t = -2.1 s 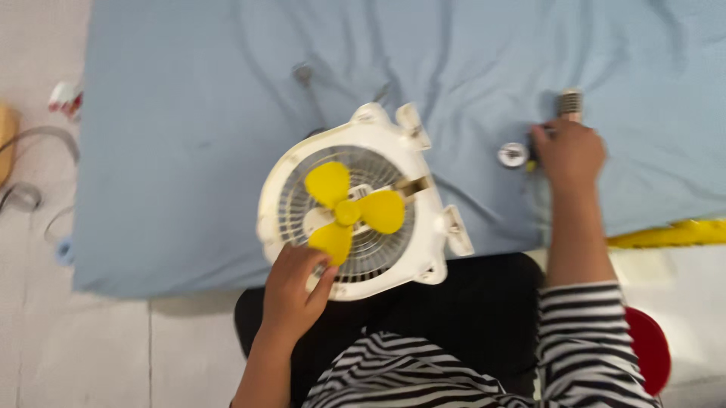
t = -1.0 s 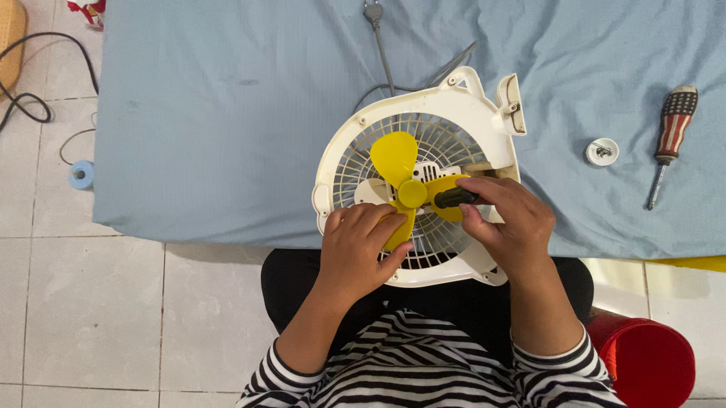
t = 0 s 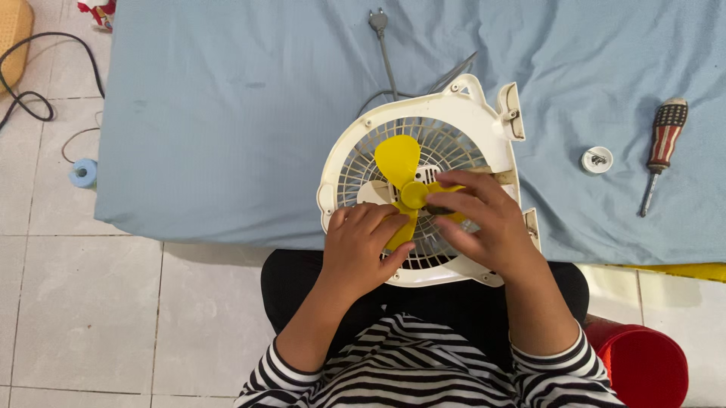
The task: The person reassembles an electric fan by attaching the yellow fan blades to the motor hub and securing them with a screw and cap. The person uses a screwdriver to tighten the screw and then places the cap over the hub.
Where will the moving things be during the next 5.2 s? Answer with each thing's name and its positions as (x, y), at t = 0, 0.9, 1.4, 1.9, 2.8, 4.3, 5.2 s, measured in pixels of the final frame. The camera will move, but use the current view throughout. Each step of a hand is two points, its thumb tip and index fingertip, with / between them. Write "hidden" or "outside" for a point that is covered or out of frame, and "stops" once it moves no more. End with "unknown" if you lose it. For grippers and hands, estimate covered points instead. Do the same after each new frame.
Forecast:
left hand: (413, 246)/(406, 219) (427, 218)/(436, 200) (433, 222)/(431, 201) (432, 226)/(432, 202) (427, 223)/(428, 201) (420, 223)/(432, 197) (422, 223)/(426, 203)
right hand: (440, 224)/(436, 197) (441, 222)/(438, 202) (440, 228)/(434, 205) (431, 228)/(433, 201) (432, 224)/(433, 201) (434, 226)/(427, 204) (427, 232)/(418, 212)

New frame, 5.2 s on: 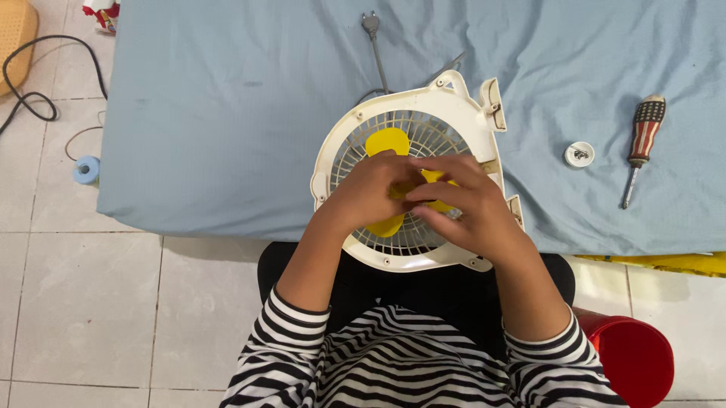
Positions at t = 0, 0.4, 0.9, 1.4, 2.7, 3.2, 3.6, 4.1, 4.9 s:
small black-handled screwdriver with yellow collar: hidden hidden hidden (428, 193) (527, 157) stops
large screwdriver with American flag handle: (642, 143) (642, 143) (642, 143) (642, 143) (660, 131) (643, 211) (629, 247) (635, 248) (482, 185)
left hand: (418, 207)/(422, 188) (419, 204)/(422, 182) (420, 206)/(416, 184) (396, 196)/(398, 182) (389, 236)/(385, 227) (560, 268)/(568, 248) (556, 274)/(559, 291) (527, 290)/(510, 312) (401, 244)/(401, 204)
right hand: (422, 214)/(414, 193) (424, 210)/(416, 188) (414, 205)/(409, 176) (428, 202)/(418, 174) (636, 131)/(661, 128) (595, 225)/(598, 184) (589, 251)/(590, 222) (615, 252)/(601, 223) (447, 203)/(524, 175)

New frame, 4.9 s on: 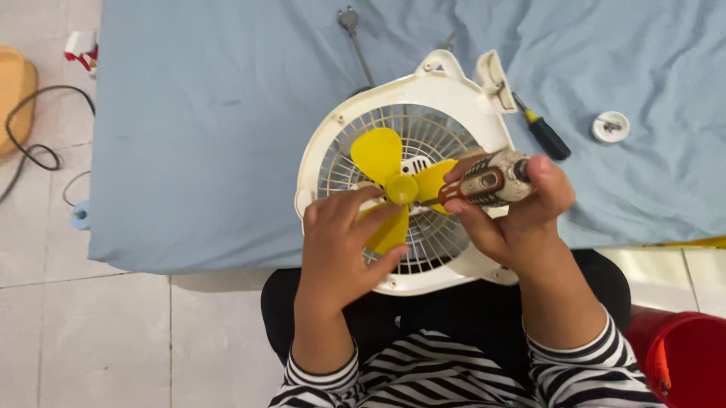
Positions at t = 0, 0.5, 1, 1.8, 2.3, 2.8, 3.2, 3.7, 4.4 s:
large screwdriver with American flag handle: (476, 186) (425, 179) (402, 180) (410, 180) (400, 175) (403, 177) (406, 178) (404, 181) (387, 182)
right hand: (446, 201)/(531, 163) (426, 210)/(482, 181) (421, 216)/(442, 179) (426, 230)/(454, 180) (413, 210)/(439, 171) (415, 212)/(444, 176) (422, 213)/(450, 175) (422, 219)/(448, 181) (403, 222)/(419, 191)

